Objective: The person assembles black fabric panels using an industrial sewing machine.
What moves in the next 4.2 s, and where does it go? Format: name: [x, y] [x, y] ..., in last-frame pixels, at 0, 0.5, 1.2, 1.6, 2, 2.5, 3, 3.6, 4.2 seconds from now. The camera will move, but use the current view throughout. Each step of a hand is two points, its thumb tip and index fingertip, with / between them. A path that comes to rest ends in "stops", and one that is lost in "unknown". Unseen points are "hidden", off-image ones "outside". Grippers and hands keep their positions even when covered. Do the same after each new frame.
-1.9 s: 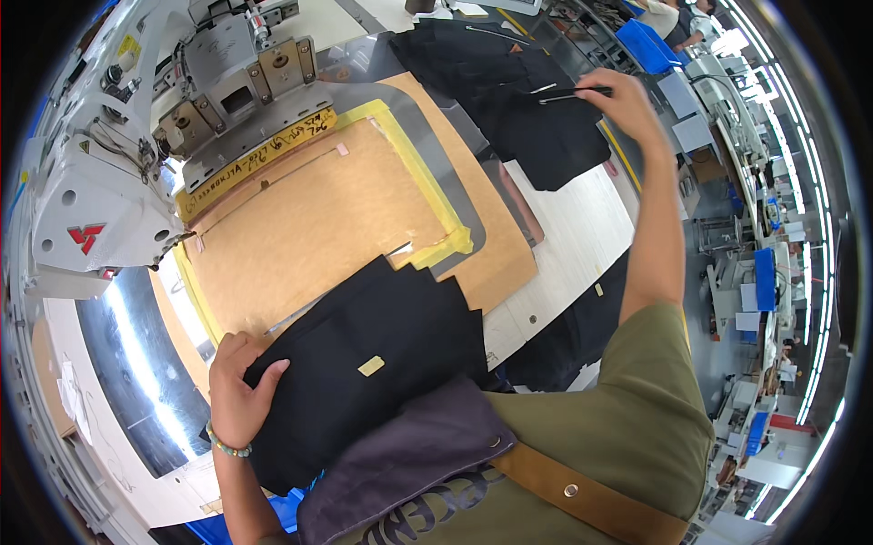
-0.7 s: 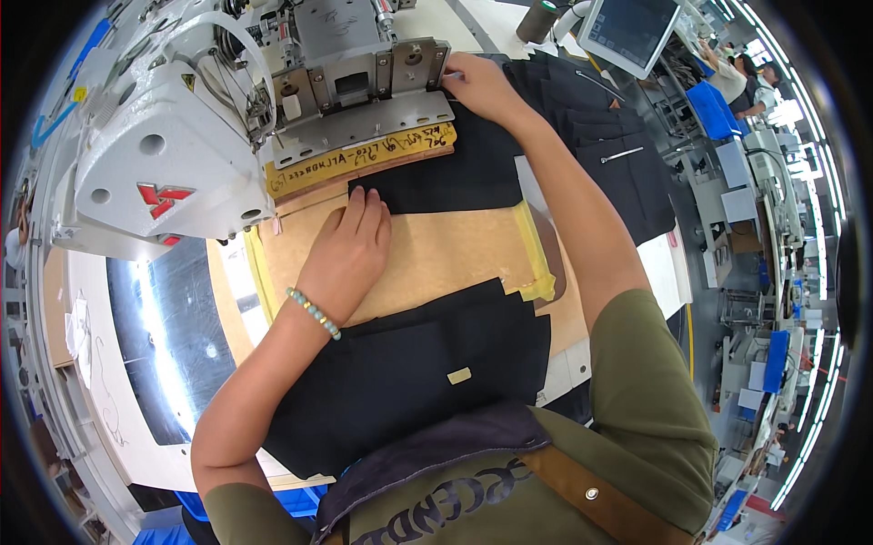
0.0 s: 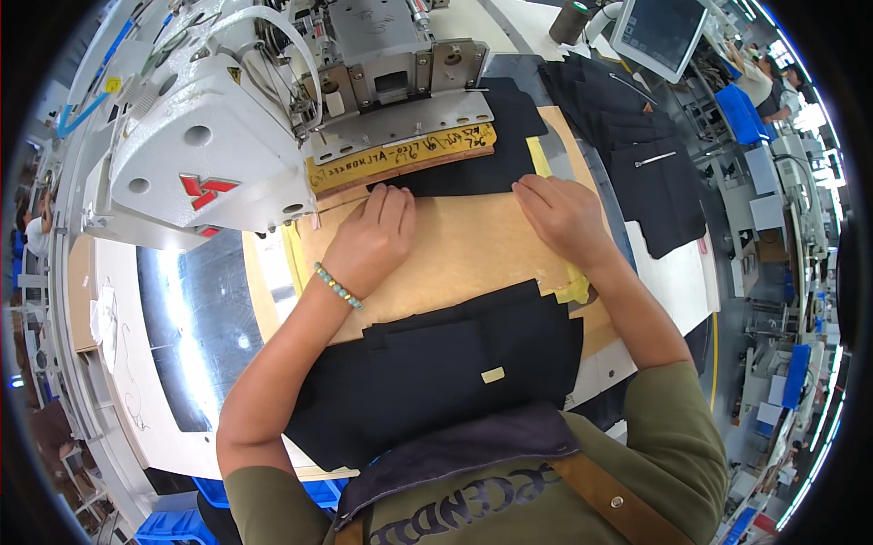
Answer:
black fabric panel with zipper: [467, 166] [407, 189] [401, 194] stops
left hand: [391, 221]/[403, 193] [348, 247]/[354, 223] [343, 249]/[346, 234] [342, 248]/[344, 237] [335, 250]/[338, 236] [326, 247]/[334, 233] [325, 247]/[334, 231] [326, 252]/[332, 229] [381, 308]/[382, 285]
right hand: [524, 201]/[522, 191] [490, 201]/[487, 182] [489, 226]/[484, 197] [491, 228]/[485, 199] [492, 234]/[480, 201] [490, 243]/[482, 205] [492, 246]/[484, 205] [493, 245]/[484, 205] [512, 248]/[498, 217]

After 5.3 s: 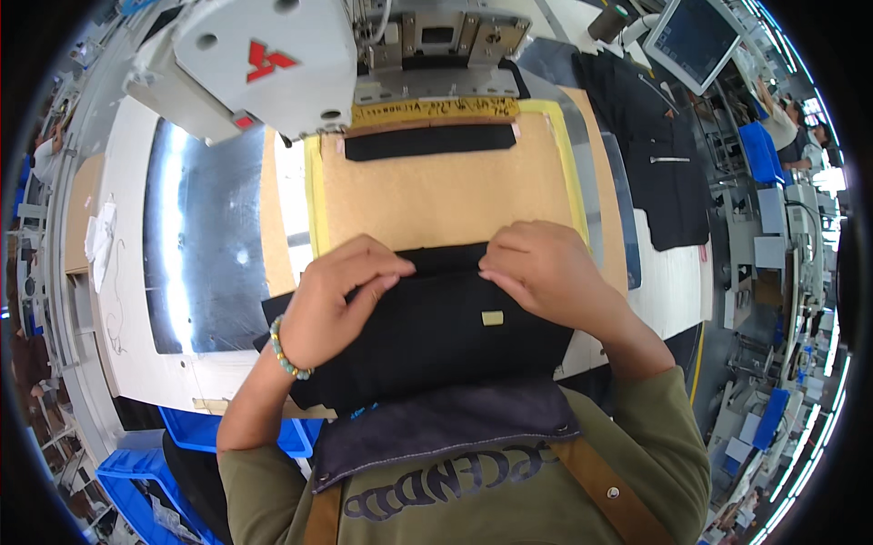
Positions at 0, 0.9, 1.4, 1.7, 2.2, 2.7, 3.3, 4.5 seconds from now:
black fabric panel with yellow sticker: [436, 324] [437, 265] [428, 204] [424, 199] [425, 199] [426, 198] [434, 195] [421, 192]
left hand: [385, 283]/[403, 271] [364, 224]/[362, 204] [345, 188]/[359, 161] [338, 182]/[353, 155] [335, 183]/[350, 156] [383, 189]/[398, 152] [410, 182]/[423, 143] [369, 199]/[375, 160]
right hand: [489, 283]/[487, 269] [471, 197]/[473, 201] [441, 133]/[445, 127] [441, 128]/[444, 123] [443, 129]/[441, 125] [445, 129]/[447, 127] [500, 133]/[490, 121] [470, 167]/[440, 146]

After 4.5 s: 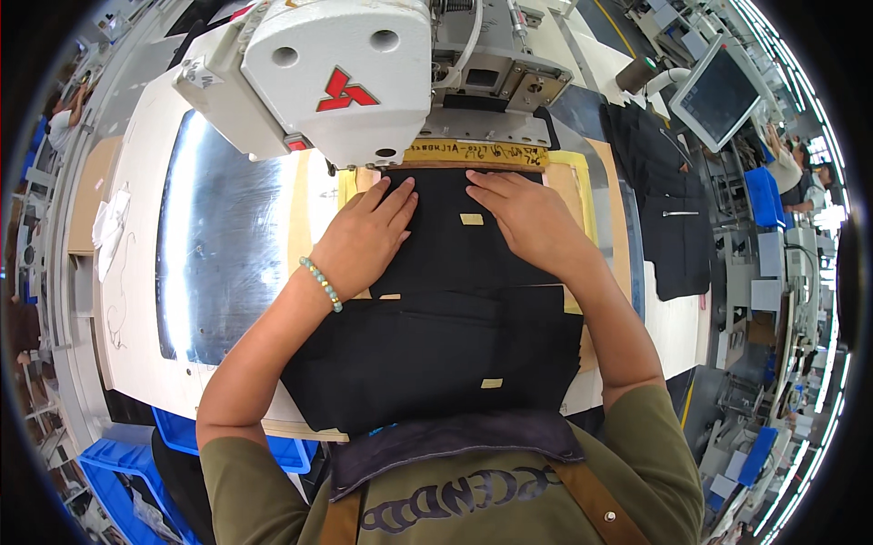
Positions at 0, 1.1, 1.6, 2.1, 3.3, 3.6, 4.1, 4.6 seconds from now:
black fabric panel with yellow sticker: [450, 232] [410, 234] [399, 234] [405, 232] [396, 232] [382, 231] [350, 232] [332, 235]
left hand: [402, 234]/[412, 196] [389, 228]/[406, 195] [391, 225]/[398, 192] [394, 227]/[396, 193] [393, 225]/[395, 192] [414, 232]/[419, 201] [407, 229]/[414, 195] [292, 224]/[290, 194]
right hand: [503, 214]/[476, 190] [436, 220]/[422, 192] [420, 215]/[410, 186] [484, 220]/[472, 189] [471, 221]/[456, 196] [465, 222]/[450, 195] [437, 223]/[421, 194] [430, 220]/[422, 182]

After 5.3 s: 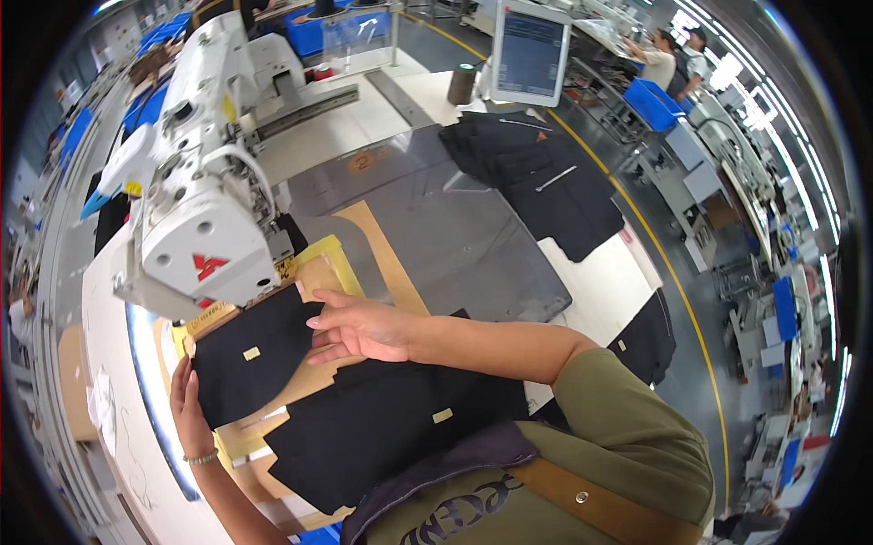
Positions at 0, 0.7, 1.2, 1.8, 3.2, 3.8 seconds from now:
black fabric panel with zipper: hidden hidden [381, 240] [411, 270] hidden hidden
black fabric panel with yellow sticker: [256, 354] [347, 298] [401, 328] [436, 358] [630, 363] [603, 376]
left hand: [192, 375]/[184, 354] [268, 325]/[278, 315] [321, 380]/[322, 358] [375, 337]/[377, 331] [324, 342]/[331, 329] [318, 343]/[325, 329]
right hand: [312, 324]/[310, 296] [388, 243]/[397, 256] [457, 264]/[479, 265] [492, 282]/[484, 262] [654, 371]/[665, 359] [653, 353]/[663, 348]

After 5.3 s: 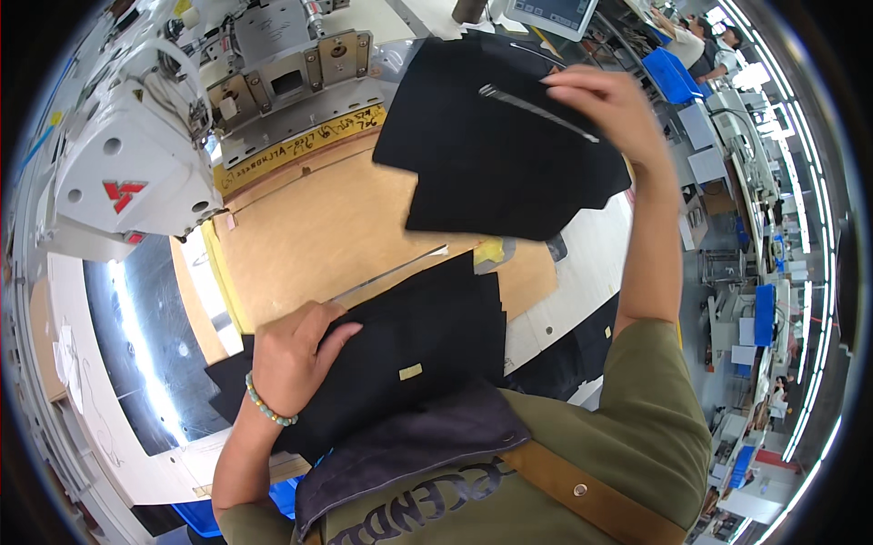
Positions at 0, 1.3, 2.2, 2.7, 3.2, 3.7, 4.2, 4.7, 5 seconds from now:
black fabric panel with zipper: [498, 147] [381, 149] [318, 186] [316, 186] stops
left hand: [353, 332]/[333, 312] [312, 210]/[322, 183] [257, 247]/[258, 231] [256, 244]/[259, 228] [246, 247]/[252, 231] [246, 245]/[251, 230] [254, 247]/[255, 230] [253, 243]/[255, 230] [306, 288]/[302, 264]
right hand: [556, 94]/[548, 85] [449, 179]/[444, 166] [395, 178]/[388, 171] [407, 177]/[398, 166] [401, 178]/[393, 168] [399, 179]/[390, 166] [402, 169]/[397, 162] [404, 171]/[396, 164] [404, 209]/[400, 200]

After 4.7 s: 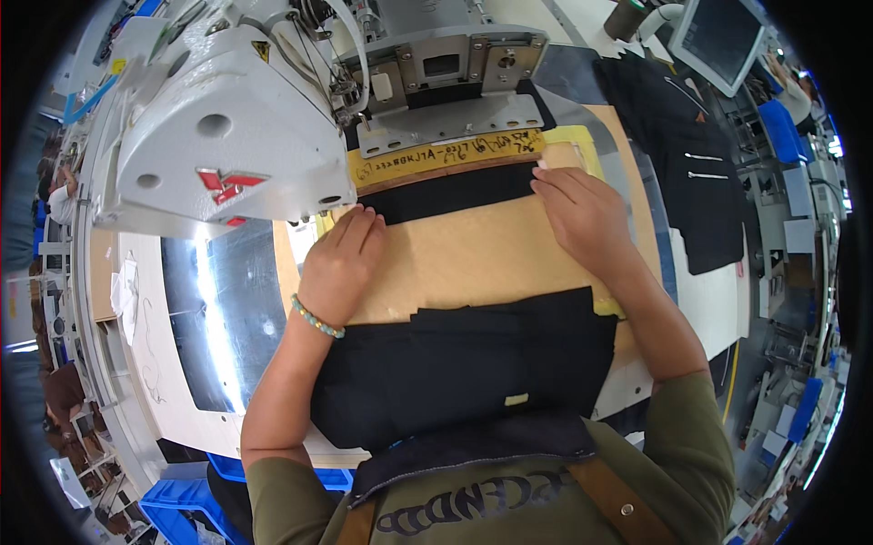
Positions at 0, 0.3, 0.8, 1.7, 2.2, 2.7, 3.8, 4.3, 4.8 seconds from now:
black fabric panel with yellow sticker: [467, 379] [467, 379] [467, 379] [472, 405] [483, 404] [465, 310] [450, 249] [454, 249] [457, 246]
left hand: [369, 235]/[375, 222] [425, 300]/[427, 275] [437, 343]/[438, 317] [451, 392]/[461, 368] [446, 398]/[459, 385] [385, 283]/[389, 250] [357, 238]/[366, 213] [353, 240]/[365, 214] [437, 237]/[443, 196]
right hand: [548, 197]/[542, 187] [547, 244]/[544, 232] [499, 353]/[493, 318] [522, 389]/[515, 373] [536, 368]/[523, 361] [492, 243]/[492, 232] [460, 173]/[462, 169] stops

